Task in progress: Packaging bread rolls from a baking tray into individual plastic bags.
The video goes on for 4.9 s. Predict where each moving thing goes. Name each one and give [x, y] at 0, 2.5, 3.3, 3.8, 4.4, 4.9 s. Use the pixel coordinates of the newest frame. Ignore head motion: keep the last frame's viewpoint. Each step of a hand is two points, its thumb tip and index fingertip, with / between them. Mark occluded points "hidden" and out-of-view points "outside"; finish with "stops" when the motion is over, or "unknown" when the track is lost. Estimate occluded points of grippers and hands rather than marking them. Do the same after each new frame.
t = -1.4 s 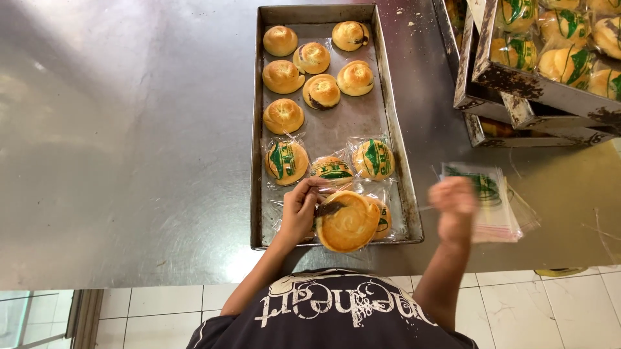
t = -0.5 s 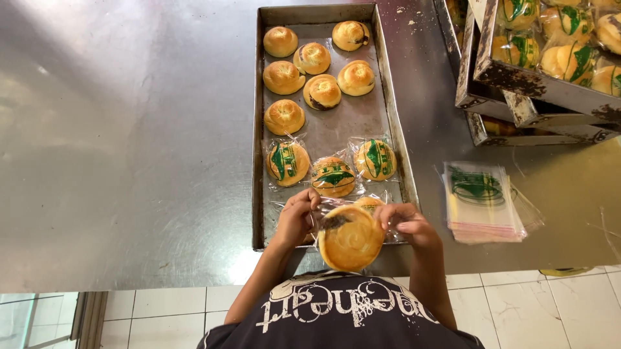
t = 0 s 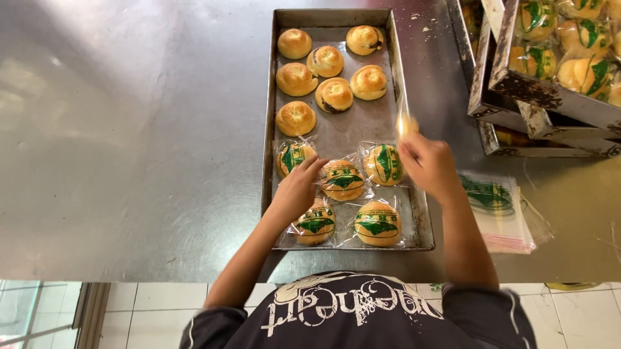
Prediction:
bread roll in a printed plastic bag: [407, 127] [377, 116] stops
clear plastic bag with green print: [488, 204] [487, 184] [550, 211] [495, 192] [450, 206] [438, 219]
left hand: [310, 184]/[329, 157] [185, 283]/[187, 274] [199, 242]/[198, 232] [207, 224]/[208, 215] [216, 220]/[215, 211] [310, 216]/[318, 221]
right hand: [397, 146]/[402, 151] [497, 217]/[505, 221] [512, 216]/[521, 203] [479, 194]/[487, 184] [454, 217]/[463, 199] [452, 210]/[451, 188]

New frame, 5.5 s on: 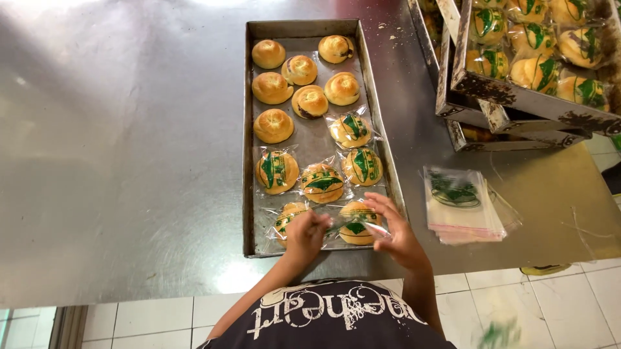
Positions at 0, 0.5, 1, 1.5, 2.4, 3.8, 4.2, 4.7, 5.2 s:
clear plastic bag with green print: [355, 225] [342, 258] [334, 267] [307, 284] [196, 221] [312, 227] [339, 234] [334, 233] [333, 233]
golden swirl bread roll: [273, 126] [273, 126] [273, 126] [273, 126] [274, 165] [309, 224] [337, 235] stops
left hand: [332, 221]/[326, 226] [326, 232]/[323, 214] [312, 242]/[319, 241] [283, 292]/[289, 290] [185, 252]/[181, 225] [291, 228]/[295, 192] [322, 234]/[318, 190] [317, 213]/[329, 211] [308, 205]/[317, 201]
right hand: [369, 250]/[359, 204] [354, 227]/[351, 231] [355, 232]/[358, 244] [302, 158]/[303, 148] [279, 155]/[276, 126] [335, 256]/[335, 236] [325, 257]/[330, 215] [367, 216]/[336, 208] [359, 205]/[362, 200]

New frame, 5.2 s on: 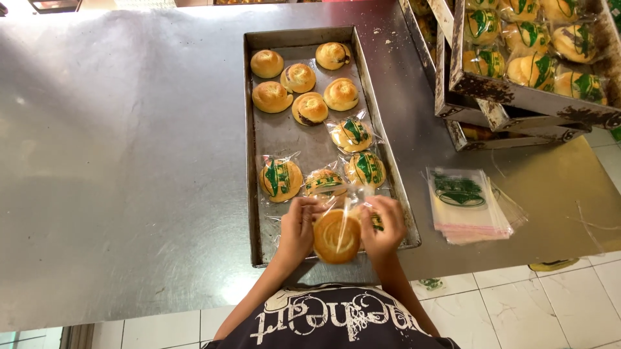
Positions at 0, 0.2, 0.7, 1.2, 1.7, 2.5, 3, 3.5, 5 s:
clear plastic bag with green print: [337, 233] [344, 247] [339, 239] [338, 241] [342, 250] [277, 137] stops
golden swirl bread roll: [337, 237] [344, 249] [339, 242] [338, 244] [343, 252] [277, 137] stops
clear plastic bag with green print: hidden hidden hidden hidden hidden [465, 196] [465, 196] [465, 196] [494, 216]
left hand: [310, 206]/[319, 202] [327, 217]/[336, 201] [316, 219]/[331, 206] [310, 217]/[326, 204] [303, 225]/[303, 228] [275, 150]/[277, 152] [270, 147]/[273, 150] [254, 153]/[261, 153] [342, 221]/[347, 224]
right hand: [362, 205]/[364, 199] [333, 207]/[332, 198] [456, 186]/[457, 186] [365, 224]/[366, 198] [375, 230]/[373, 241] [450, 232]/[448, 235] [528, 267]/[524, 278] [460, 210]/[483, 204] [512, 223]/[513, 224]

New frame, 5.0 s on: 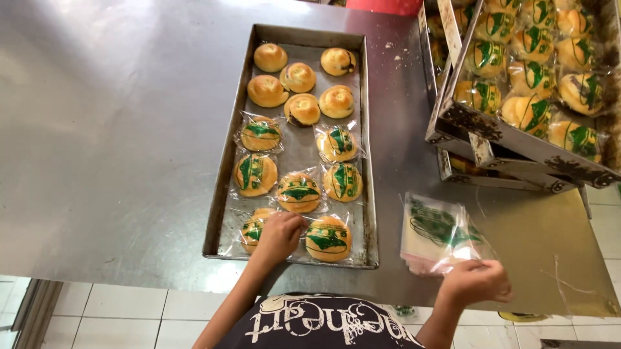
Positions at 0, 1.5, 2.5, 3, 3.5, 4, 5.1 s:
clear plastic bag with green print: [460, 248] [290, 185] [279, 171] [276, 174] [291, 174] [275, 165] [310, 219]
bread roll with chocolate filling: [302, 110] [302, 110] [299, 106] [320, 142] [313, 227] [292, 179] [318, 220]
left hand: [301, 223]/[306, 226] [269, 191]/[280, 198] [248, 190]/[256, 170] [251, 189]/[260, 172] [270, 193]/[276, 173] [285, 201]/[294, 187] [288, 231]/[289, 207]
right hand: [479, 259]/[479, 261] [329, 213]/[335, 201] [285, 91]/[302, 97] [315, 133]/[321, 107] [328, 202]/[322, 190] [312, 196]/[320, 192] [348, 209]/[344, 215]

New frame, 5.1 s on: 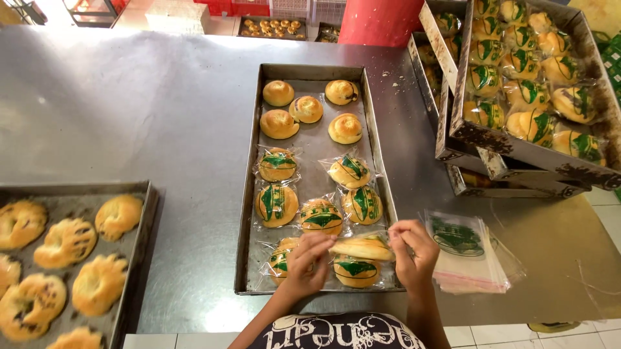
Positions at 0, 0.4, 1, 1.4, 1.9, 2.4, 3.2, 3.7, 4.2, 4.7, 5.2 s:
clear plastic bag with green print: [360, 248] [360, 257] [353, 259] [350, 256] [359, 267] [364, 273] [355, 271] [355, 272] [348, 253] [350, 255] [345, 242]
bread roll with chocolate filling: [360, 248] [362, 258] [354, 260] [351, 259] [360, 271] [366, 277] [355, 274] [355, 275] [348, 254] [350, 257] [346, 241]
left hand: [334, 262]/[335, 238] [357, 270]/[326, 211] [324, 228]/[337, 226] [321, 228]/[328, 230] [337, 235]/[351, 227] [341, 245]/[356, 229] [331, 244]/[346, 228] [331, 243]/[343, 231] [312, 232]/[323, 214] [316, 228]/[329, 227] [308, 219]/[309, 221]
right hand: [389, 234]/[386, 241] [407, 241]/[401, 262] [374, 242]/[369, 239] [384, 234]/[377, 235] [365, 235]/[366, 230] [383, 217]/[380, 230] [378, 220]/[379, 224] [353, 222]/[349, 225] [402, 215]/[393, 198] [381, 242]/[378, 236] [382, 235]/[379, 243]

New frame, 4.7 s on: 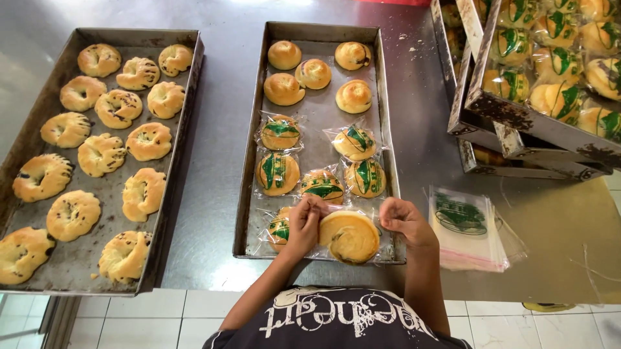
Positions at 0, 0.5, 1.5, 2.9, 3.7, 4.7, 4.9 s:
clear plastic bag with green print: [349, 235] [344, 222] [318, 145] stops
bread roll with chocolate filling: [349, 237] [344, 222] [318, 145] stops
clear plastic bag with green print: hidden hidden [466, 216] [466, 216] [466, 216] [483, 212] [422, 207]
left hand: [317, 205]/[330, 206] [310, 196]/[310, 198] [301, 164]/[311, 156] [302, 153]/[309, 138] [293, 139]/[296, 128] [396, 208]/[389, 207] [409, 237]/[425, 240]
right hand: [382, 223]/[380, 217] [384, 216]/[380, 224] [376, 120]/[373, 119] [396, 160]/[396, 165] [553, 290]/[551, 298] [479, 221]/[481, 216] [431, 211]/[427, 210]

